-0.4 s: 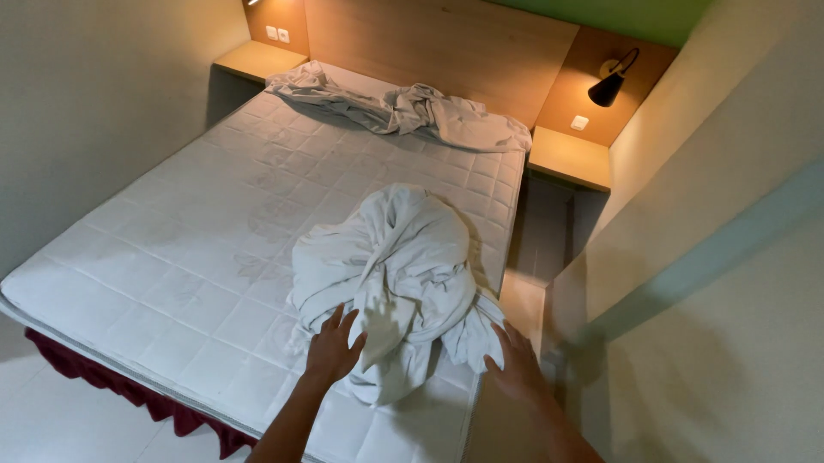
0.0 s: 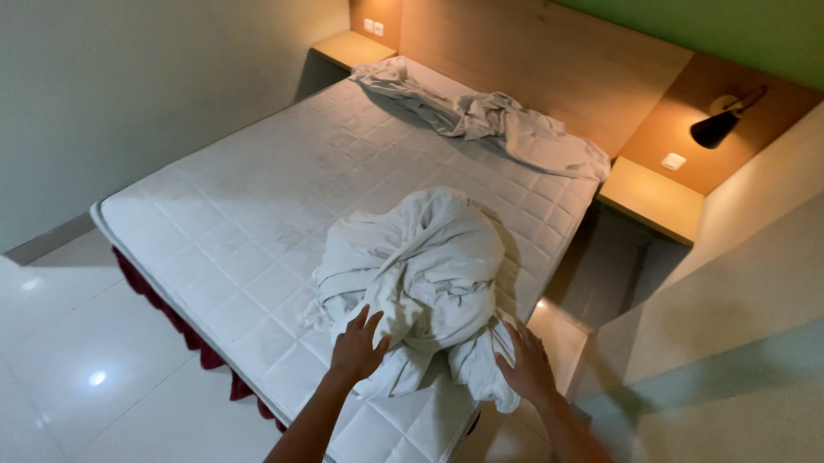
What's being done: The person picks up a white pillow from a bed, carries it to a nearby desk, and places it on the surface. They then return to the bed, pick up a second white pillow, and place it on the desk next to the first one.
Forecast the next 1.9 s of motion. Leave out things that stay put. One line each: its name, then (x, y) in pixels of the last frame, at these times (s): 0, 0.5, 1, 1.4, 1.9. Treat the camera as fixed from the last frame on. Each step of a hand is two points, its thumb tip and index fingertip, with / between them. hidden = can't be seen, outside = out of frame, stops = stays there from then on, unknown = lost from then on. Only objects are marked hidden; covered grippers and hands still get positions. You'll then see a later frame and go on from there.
bundle of white bed linen: (415, 286) (415, 286) (415, 286) (415, 286) (455, 216)
left hand: (388, 338)/(379, 312) (394, 300)/(380, 280) (408, 263)/(394, 248) (411, 255)/(395, 245) (412, 236)/(400, 217)
right hand: (496, 353)/(507, 320) (491, 296)/(494, 267) (488, 256)/(487, 230) (473, 240)/(466, 216) (451, 229)/(444, 207)

